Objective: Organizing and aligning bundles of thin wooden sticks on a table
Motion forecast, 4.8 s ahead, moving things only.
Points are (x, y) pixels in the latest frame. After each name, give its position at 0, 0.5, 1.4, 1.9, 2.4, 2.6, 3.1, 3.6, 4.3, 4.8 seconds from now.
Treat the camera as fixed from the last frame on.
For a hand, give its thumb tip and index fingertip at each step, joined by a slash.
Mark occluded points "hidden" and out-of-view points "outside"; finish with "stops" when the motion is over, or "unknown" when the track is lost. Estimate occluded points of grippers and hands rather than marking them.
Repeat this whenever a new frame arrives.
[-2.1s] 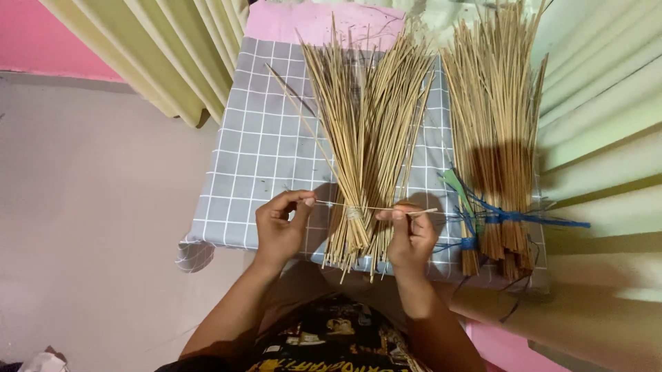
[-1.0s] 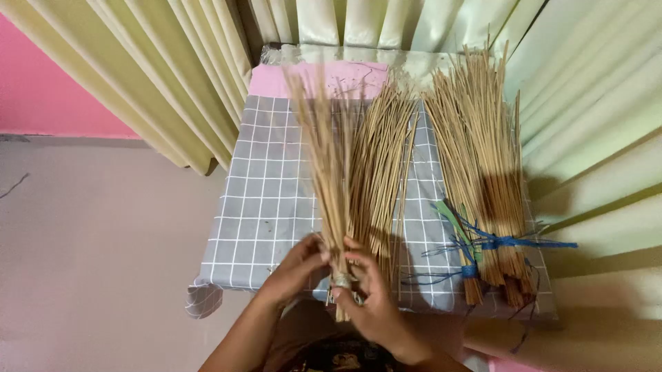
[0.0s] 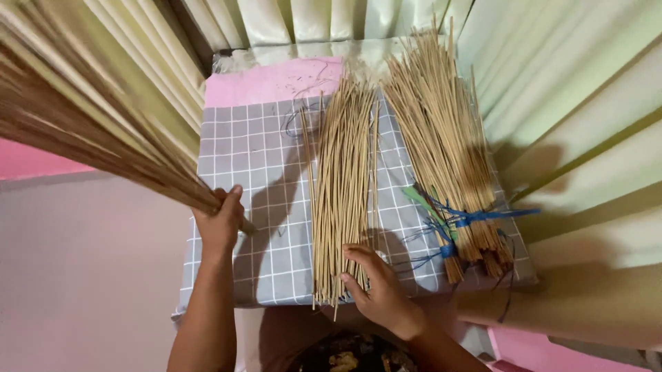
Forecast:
stick bundle tied with white string: (109, 139) (319, 155) (447, 145) (461, 139) (443, 140) (447, 139) (442, 139) (434, 140) (433, 146) (433, 146)
pile of loose thin sticks: (344, 186) (344, 186) (344, 186) (344, 186) (330, 185) (325, 186) (314, 182) (310, 182) (296, 183) (290, 187)
stick bundle tied with blue string: hidden hidden hidden (436, 147) (420, 148) (413, 155) (404, 155) (404, 155) (400, 150) (401, 156)
slim stick bundle tied with blue string: hidden hidden hidden (414, 156) (402, 162) (390, 164) (383, 164) (383, 164) (377, 160) (373, 169)
left hand: (241, 189)/(225, 209) (336, 245)/(328, 205) (332, 243)/(316, 226) (351, 240)/(315, 210) (356, 234)/(323, 206) (339, 230)/(317, 207) (363, 223)/(324, 191) (337, 214)/(325, 186) (299, 214)/(290, 212) (301, 207)/(288, 212)
right hand: (342, 275)/(343, 252) (382, 247)/(387, 221) (464, 207)/(473, 191) (463, 195)/(478, 180) (443, 202)/(453, 177) (442, 200)/(453, 174) (428, 211)/(437, 184) (417, 214)/(441, 184) (368, 244)/(369, 228) (369, 254)/(367, 236)

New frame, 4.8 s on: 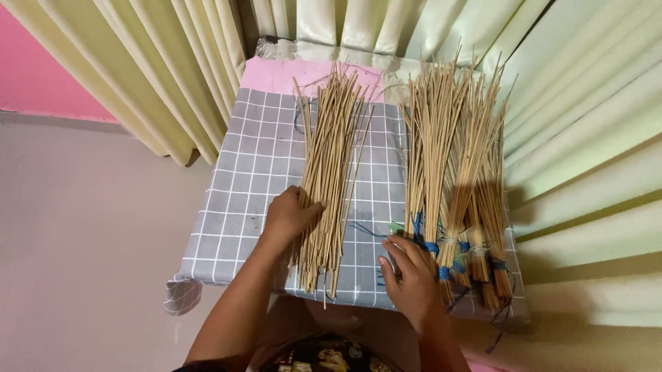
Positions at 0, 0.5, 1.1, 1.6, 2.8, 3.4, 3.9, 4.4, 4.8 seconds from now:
untied bunch of thin sticks: hidden (302, 184) (301, 168) (357, 158) (398, 183) (404, 182) (395, 177) (387, 176) (403, 177)
left hand: (324, 200)/(308, 203) (300, 195)/(303, 196) (294, 189)/(305, 196) (341, 212)/(340, 216) (337, 218)/(338, 221) (338, 219)/(336, 222) (343, 216)/(344, 222) (351, 222)/(349, 224) (342, 217)/(341, 219)
right hand: (382, 260)/(383, 242) (384, 262)/(383, 245) (368, 244)/(367, 228) (350, 209)/(345, 204) (379, 201)/(369, 203) (381, 201)/(372, 202) (362, 203)/(358, 206) (357, 202)/(353, 214) (368, 201)/(362, 214)

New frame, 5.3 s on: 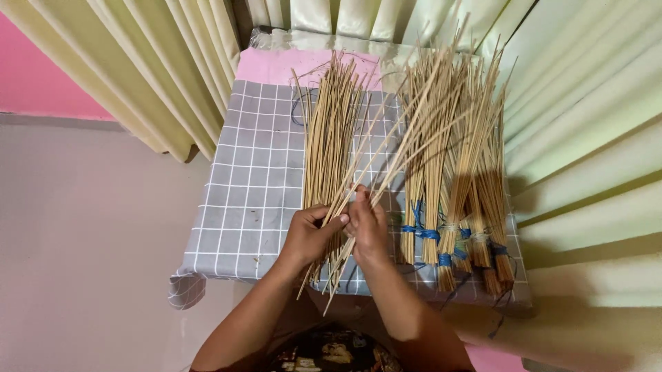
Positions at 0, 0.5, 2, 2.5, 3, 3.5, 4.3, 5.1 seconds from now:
untied bunch of thin sticks: (398, 160) (408, 161) (421, 125) (457, 122) (426, 134) (441, 140) (432, 142) (441, 140)
left hand: (347, 217)/(346, 215) (340, 208)/(343, 214) (332, 213)/(312, 208) (299, 210)/(290, 207) (313, 202)/(323, 207) (329, 204)/(338, 205) (334, 208)/(345, 212) (339, 215)/(346, 214)
right hand: (366, 192)/(354, 199) (374, 190)/(364, 194) (376, 165)/(367, 180) (398, 157)/(384, 169) (366, 170)/(352, 173) (375, 176)/(364, 184) (365, 184)/(358, 188) (373, 182)/(363, 188)

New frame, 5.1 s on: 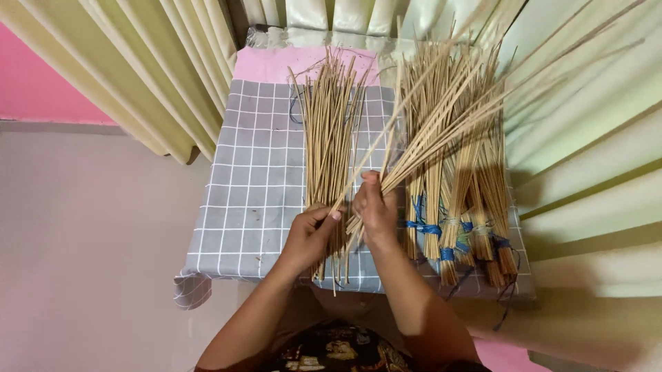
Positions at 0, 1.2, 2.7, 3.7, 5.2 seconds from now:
untied bunch of thin sticks: (440, 132) (422, 135) (439, 135) (423, 149) (408, 117)
left hand: (339, 211)/(346, 210) (335, 210)/(343, 213) (333, 200)/(342, 202) (351, 227)/(352, 222) (320, 222)/(323, 196)
right hand: (372, 177)/(362, 183) (357, 184)/(352, 184) (372, 178)/(368, 198) (374, 173)/(362, 181) (351, 171)/(344, 173)

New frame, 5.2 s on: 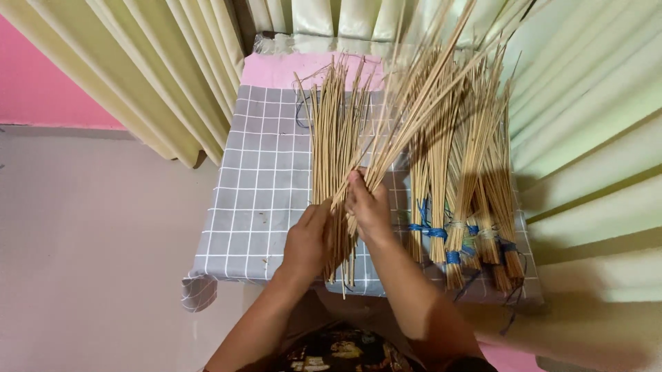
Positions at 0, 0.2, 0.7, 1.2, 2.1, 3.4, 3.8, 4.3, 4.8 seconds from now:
untied bunch of thin sticks: (414, 122) (449, 118) (425, 130) (434, 129) (429, 106) (424, 124) (425, 124) (499, 110) (413, 91)
left hand: (327, 226)/(330, 199) (324, 210)/(327, 201) (335, 209)/(340, 205) (354, 221)/(356, 214) (304, 205)/(312, 206) (340, 207)/(341, 203) (330, 200)/(336, 198) (333, 204)/(321, 198) (321, 207)/(319, 204)
right hand: (358, 175)/(350, 177) (385, 165)/(375, 166) (362, 179)/(358, 178) (367, 174)/(359, 186) (380, 170)/(373, 185) (350, 183)/(347, 180) (364, 179)/(357, 182) (435, 143)/(416, 146) (370, 173)/(364, 177)

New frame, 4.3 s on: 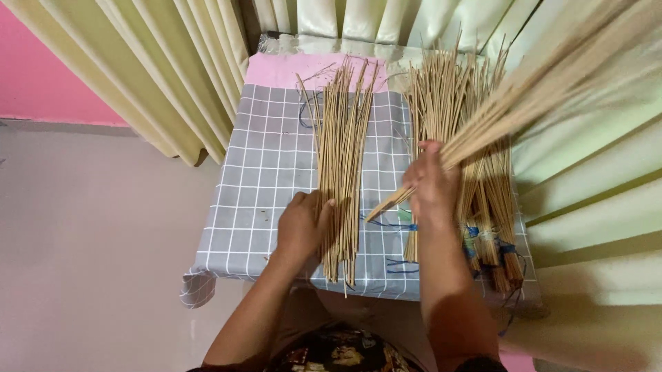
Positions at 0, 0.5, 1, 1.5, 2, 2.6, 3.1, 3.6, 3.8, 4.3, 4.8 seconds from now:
untied bunch of thin sticks: (502, 114) (416, 94) (419, 114) (505, 99) (416, 91) (420, 118) (436, 115) (490, 102) (422, 87) (425, 108) (433, 111)
left hand: (336, 204)/(324, 198) (323, 207)/(321, 204) (346, 211)/(345, 203) (328, 208)/(319, 207) (301, 206)/(300, 205) (347, 212)/(344, 204) (348, 212)/(346, 208) (323, 208)/(310, 206) (318, 210)/(312, 208) (324, 209)/(325, 205) (352, 214)/(352, 208)
right hand: (437, 145)/(419, 148) (372, 174)/(366, 178) (357, 176)/(352, 179) (414, 153)/(407, 161) (376, 175)/(373, 185) (356, 181)/(352, 186) (376, 172)/(368, 175) (406, 155)/(400, 163) (375, 175)/(374, 185) (367, 175)/(358, 182) (361, 177)/(360, 173)

